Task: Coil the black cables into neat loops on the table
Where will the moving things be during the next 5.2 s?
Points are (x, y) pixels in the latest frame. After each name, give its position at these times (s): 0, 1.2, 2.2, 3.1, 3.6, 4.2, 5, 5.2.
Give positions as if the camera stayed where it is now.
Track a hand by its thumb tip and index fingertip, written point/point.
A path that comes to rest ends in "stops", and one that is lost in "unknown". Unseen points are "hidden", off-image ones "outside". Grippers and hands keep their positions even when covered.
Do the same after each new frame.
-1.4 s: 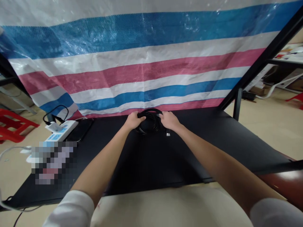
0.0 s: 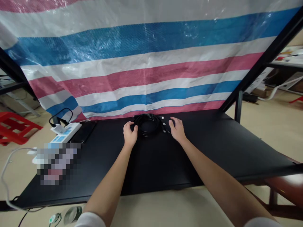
black cable: (148, 123) hidden hidden (175, 112) (167, 112) (133, 116) (139, 114) (146, 113)
bundle of coiled black cables: (149, 126) (145, 126) (170, 121) (169, 125) stops
left hand: (135, 126)/(134, 124) (133, 132)/(135, 133) (133, 131)/(133, 132) (141, 125)/(137, 120) (149, 103)/(148, 111) (100, 104)/(106, 116) (77, 116)/(81, 120) (81, 123)/(79, 126)
right hand: (168, 120)/(167, 118) (149, 136)/(147, 128) (167, 129)/(167, 127) (183, 105)/(183, 104) (196, 102)/(186, 106) (182, 116)/(177, 112) (193, 103)/(193, 101) (221, 99)/(215, 108)

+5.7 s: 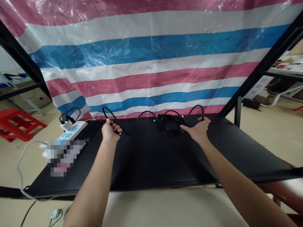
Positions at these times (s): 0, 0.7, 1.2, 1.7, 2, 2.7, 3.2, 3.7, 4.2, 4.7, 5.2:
black cable: (151, 118) (159, 114) (162, 116) (163, 117) (166, 118) (167, 122) (159, 126) (152, 126) (141, 125) (138, 124) (138, 125)
left hand: (108, 119)/(110, 123) (127, 114)/(129, 124) (131, 118)/(132, 127) (138, 118)/(142, 128) (144, 118)/(146, 130) (155, 128)/(150, 125) (150, 127)/(149, 122) (142, 129)/(145, 130) (132, 130)/(135, 128) (129, 125)/(130, 122) (129, 121)/(128, 121)
right hand: (180, 125)/(199, 119) (188, 116)/(191, 122) (177, 117)/(181, 123) (168, 127)/(175, 127) (172, 121)/(181, 128) (172, 118)/(179, 129) (165, 126)/(164, 127) (161, 128)/(162, 131) (148, 125)/(150, 123) (145, 124)/(144, 121) (141, 120)/(142, 118)

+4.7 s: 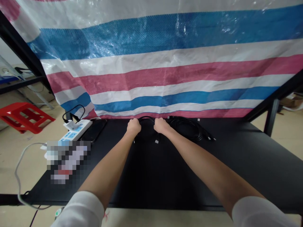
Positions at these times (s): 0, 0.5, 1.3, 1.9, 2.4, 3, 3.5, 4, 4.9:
black cable: (147, 126) (147, 128) (146, 127) (148, 135) (144, 143) (141, 133) (143, 126) (144, 127) (150, 134)
black cable: hidden hidden hidden hidden hidden hidden hidden (186, 127) (199, 124)
left hand: (137, 127)/(139, 124) (138, 123)/(135, 123) (151, 136)/(153, 135) (159, 144)/(159, 145) (156, 153)/(158, 154) (154, 141)/(154, 138) (149, 127)/(146, 125) (144, 132)/(141, 129) (175, 116)/(172, 129)
right hand: (156, 127)/(154, 123) (151, 121)/(152, 119) (162, 124)/(160, 121) (171, 132)/(170, 134) (154, 129)/(153, 130) (150, 126)/(148, 120) (178, 128)/(175, 124) (198, 129)/(197, 131) (223, 113)/(215, 116)

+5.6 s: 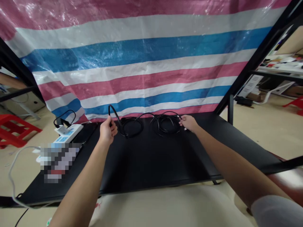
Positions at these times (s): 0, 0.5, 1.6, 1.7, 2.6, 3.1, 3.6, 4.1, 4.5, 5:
black cable: (143, 119) (152, 116) (154, 114) (157, 113) (164, 115) (162, 119) (156, 119) (136, 122) (131, 124) (130, 126)
left hand: (110, 115)/(111, 123) (92, 126)/(93, 128) (112, 119)/(112, 125) (117, 118)/(118, 125) (145, 122)/(146, 131) (146, 123)/(152, 128) (142, 123)/(146, 120) (127, 125)/(131, 123) (123, 127)/(125, 127) (125, 126)/(125, 125)
right hand: (179, 122)/(178, 122) (217, 108)/(217, 114) (200, 106)/(202, 118) (197, 106)/(197, 118) (189, 108)/(181, 121) (166, 120)/(171, 125) (164, 113)/(164, 124) (143, 123)/(144, 126) (135, 125)/(138, 124) (138, 123)/(136, 118)

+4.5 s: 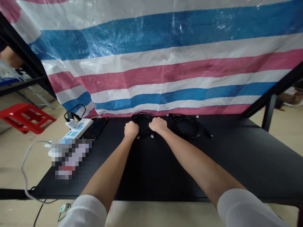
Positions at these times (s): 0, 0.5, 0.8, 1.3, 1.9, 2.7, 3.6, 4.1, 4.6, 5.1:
black cable: (144, 122) (144, 125) (141, 125) (144, 127) (150, 124) (153, 126) stops
black cable: hidden hidden hidden hidden (184, 125) (183, 125) (162, 118) (156, 119) (162, 117) (163, 117)
left hand: (135, 125)/(137, 125) (137, 125)/(136, 123) (148, 134)/(148, 129) (148, 135)/(147, 128) (144, 123)/(142, 120) (168, 133)/(165, 124) (130, 116)/(133, 125) (134, 116)/(138, 123) (126, 118)/(130, 120) (125, 123)/(123, 123)
right hand: (148, 123)/(150, 123) (152, 122)/(149, 115) (148, 123)/(148, 117) (159, 133)/(156, 127) (195, 126)/(197, 124) (192, 123)/(192, 121) (206, 122)/(204, 119) (200, 126)/(201, 126) (221, 120)/(224, 124) (226, 114)/(226, 122)

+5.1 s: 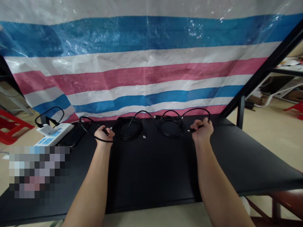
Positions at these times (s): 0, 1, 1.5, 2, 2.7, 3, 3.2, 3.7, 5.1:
black cable: (146, 119) (145, 118) (148, 116) (153, 119) (148, 122) (141, 123) (153, 120) (156, 120) (153, 124)
left hand: (105, 127)/(103, 127) (108, 123)/(109, 124) (117, 122)/(118, 125) (123, 122)/(126, 130) (133, 128)/(135, 133) (135, 131)/(137, 135) (141, 129)/(141, 133) (151, 134)/(144, 123) (136, 123)/(141, 127)
right hand: (203, 115)/(204, 122) (186, 115)/(188, 120) (186, 113)/(184, 121) unknown

